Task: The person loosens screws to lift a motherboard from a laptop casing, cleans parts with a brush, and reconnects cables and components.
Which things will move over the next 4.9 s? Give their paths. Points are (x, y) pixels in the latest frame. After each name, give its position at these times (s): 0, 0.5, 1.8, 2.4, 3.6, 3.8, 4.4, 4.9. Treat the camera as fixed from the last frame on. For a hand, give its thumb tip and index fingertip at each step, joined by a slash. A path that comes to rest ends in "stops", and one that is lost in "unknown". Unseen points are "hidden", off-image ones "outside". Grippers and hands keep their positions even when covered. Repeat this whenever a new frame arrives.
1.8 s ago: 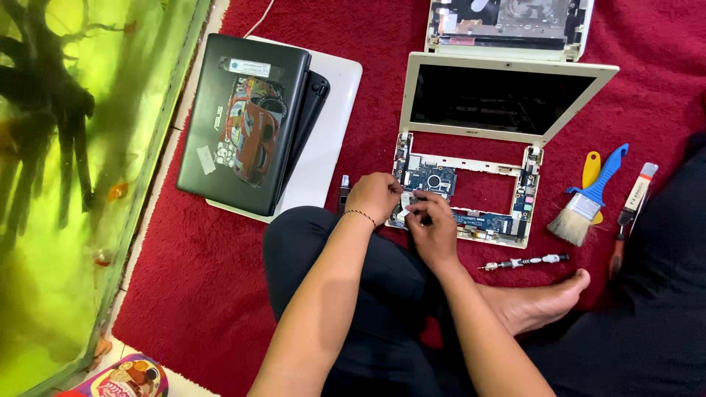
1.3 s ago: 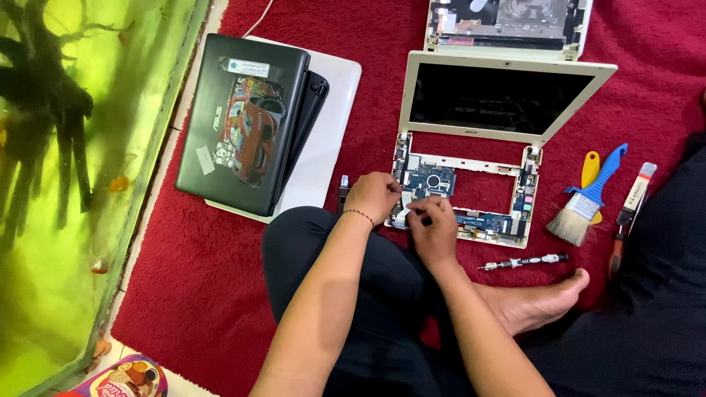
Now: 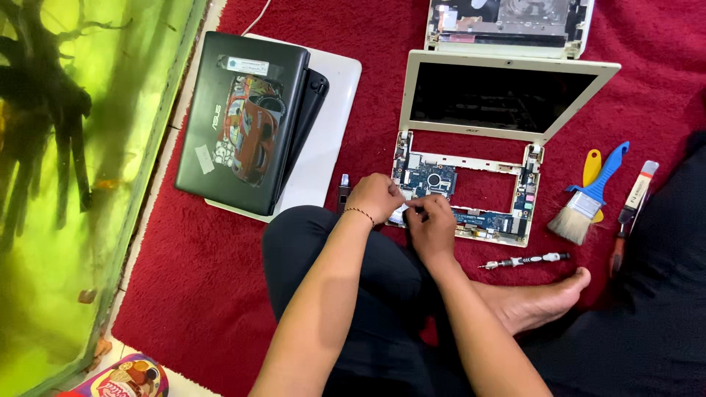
left hand: (399, 199)/(400, 200) (398, 204)/(397, 207) (401, 199)/(400, 195) (399, 202)/(397, 206) (396, 195)/(398, 195) (397, 193)/(400, 195) (399, 192)/(402, 190) (400, 191)/(400, 186)
right hand: (412, 210)/(408, 206) (412, 210)/(412, 204) (410, 211)/(414, 197) (412, 209)/(412, 196) (419, 198)/(417, 190) (415, 198)/(415, 193) (414, 189)/(418, 189) (423, 200)/(424, 191)

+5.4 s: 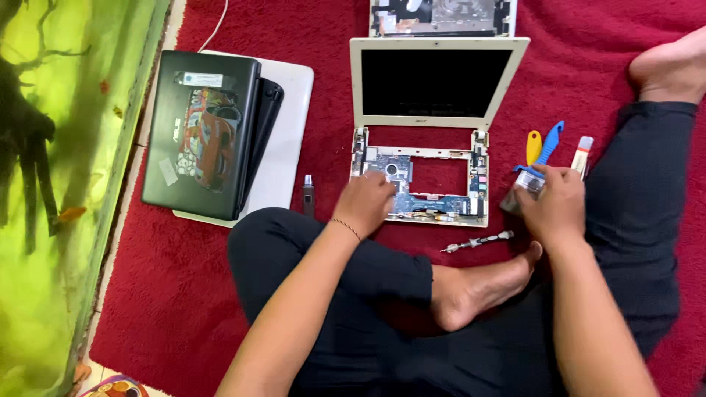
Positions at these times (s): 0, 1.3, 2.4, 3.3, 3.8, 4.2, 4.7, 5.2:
blue-handled paintbrush: (534, 173) (548, 172) (512, 201) (529, 197) stops
left hand: (388, 197)/(388, 196) (420, 229)/(415, 204) (446, 221)/(446, 207) (464, 181)/(468, 176) (463, 175)/(459, 179) (456, 175)/(458, 178) (457, 177)/(460, 176) (468, 190)/(463, 186)
right hand: (519, 187)/(535, 166) (524, 173)/(549, 160) (482, 196)/(488, 196) (483, 176)/(483, 167) (478, 175)/(477, 173) (473, 178)/(477, 174) (477, 178)/(477, 174) (474, 174)/(473, 167)

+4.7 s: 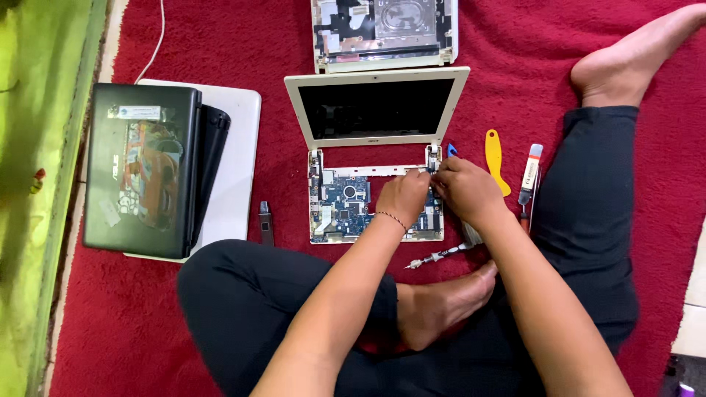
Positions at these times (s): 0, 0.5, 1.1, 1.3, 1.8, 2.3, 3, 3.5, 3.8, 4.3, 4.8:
blue-handled paintbrush: (452, 153) (452, 153) (452, 153) (452, 153) (452, 153) (452, 153) (452, 153) (452, 153) (467, 191) (461, 201) (462, 185)
left hand: (418, 188)/(421, 187) (429, 202)/(423, 199) (425, 199)/(423, 196) (425, 200)/(426, 193) (425, 201)/(422, 197) (423, 204)/(422, 198) (428, 207)/(422, 198) (431, 211)/(422, 201) (425, 217)/(425, 201) (406, 240)/(406, 225) (406, 237)/(410, 220)
right hand: (438, 188)/(438, 184) (433, 185)/(432, 178) (444, 188)/(445, 194) (438, 187)/(445, 193) (431, 190)/(434, 189) (429, 187)/(432, 183) (439, 184)/(435, 176) (444, 165)/(446, 135) (458, 195)/(470, 174) (450, 209)/(458, 195) (458, 187)/(469, 182)

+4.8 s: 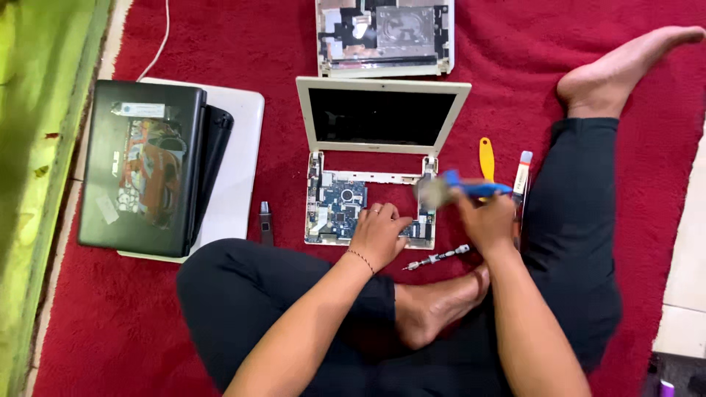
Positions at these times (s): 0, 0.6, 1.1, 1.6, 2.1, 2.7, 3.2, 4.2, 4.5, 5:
metal tweezers: (527, 204) (527, 204) (527, 204) hidden hidden (494, 198) (474, 196) (463, 197) (462, 196) (469, 196)
left hand: (404, 240)/(408, 224) (404, 241)/(404, 227) (405, 241)/(406, 223) (405, 240)/(407, 220) (406, 240)/(416, 218) (406, 240)/(422, 207) stops
right hand: (455, 192)/(465, 187) (466, 187)/(475, 184) (456, 184)/(470, 190) (480, 182)/(482, 172) (509, 217)/(514, 213) (482, 197)/(495, 185) (451, 196)/(455, 189) (438, 200)/(439, 190) (435, 197)/(438, 191) (438, 192)/(440, 188)

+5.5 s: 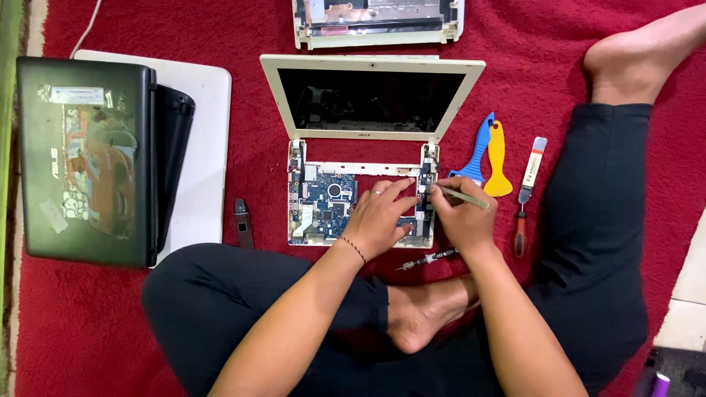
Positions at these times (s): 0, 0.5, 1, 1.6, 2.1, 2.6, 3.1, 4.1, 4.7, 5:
metal tweezers: (461, 195) (480, 184) (466, 189) (502, 170) (477, 179) (474, 181) (472, 181) (471, 184) (490, 182) (455, 189)
left hand: (411, 227)/(416, 203) (409, 228)/(415, 202) (409, 228)/(419, 194) (408, 229)/(420, 193) (408, 228)/(420, 187) (409, 228)/(415, 195) (408, 229)/(418, 189) (419, 200)/(419, 191) (419, 192)/(418, 191) (418, 193)/(418, 191)
right hand: (435, 187)/(440, 181) (447, 179)/(451, 176) (441, 185)/(447, 176) (478, 164)/(480, 162) (447, 179)/(450, 173) (446, 182)/(449, 176) (444, 185)/(446, 178) (445, 185)/(448, 178) (467, 178)/(462, 178) (446, 190)/(441, 184)

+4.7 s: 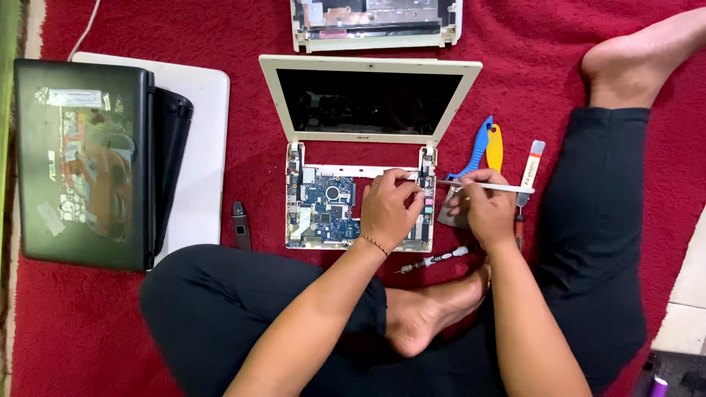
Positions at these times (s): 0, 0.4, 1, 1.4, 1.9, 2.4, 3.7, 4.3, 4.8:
metal tweezers: (489, 185) (453, 192) (438, 190) (433, 191) (433, 193) (434, 195) (429, 194) (436, 193) (478, 155)
left hand: (417, 195)/(416, 193) (417, 195)/(417, 193) (414, 198)/(418, 192) (413, 199)/(417, 192) (413, 198)/(415, 192) (411, 198)/(414, 196) (412, 200)/(415, 193) (412, 199)/(416, 194) (376, 249)/(378, 228)
right hand: (466, 181)/(461, 181) (444, 193)/(440, 187) (430, 195)/(429, 185) (430, 199)/(425, 189) (429, 199)/(423, 190) (430, 199)/(424, 189) (428, 202)/(425, 193) (430, 200)/(427, 191) (474, 169)/(467, 170)

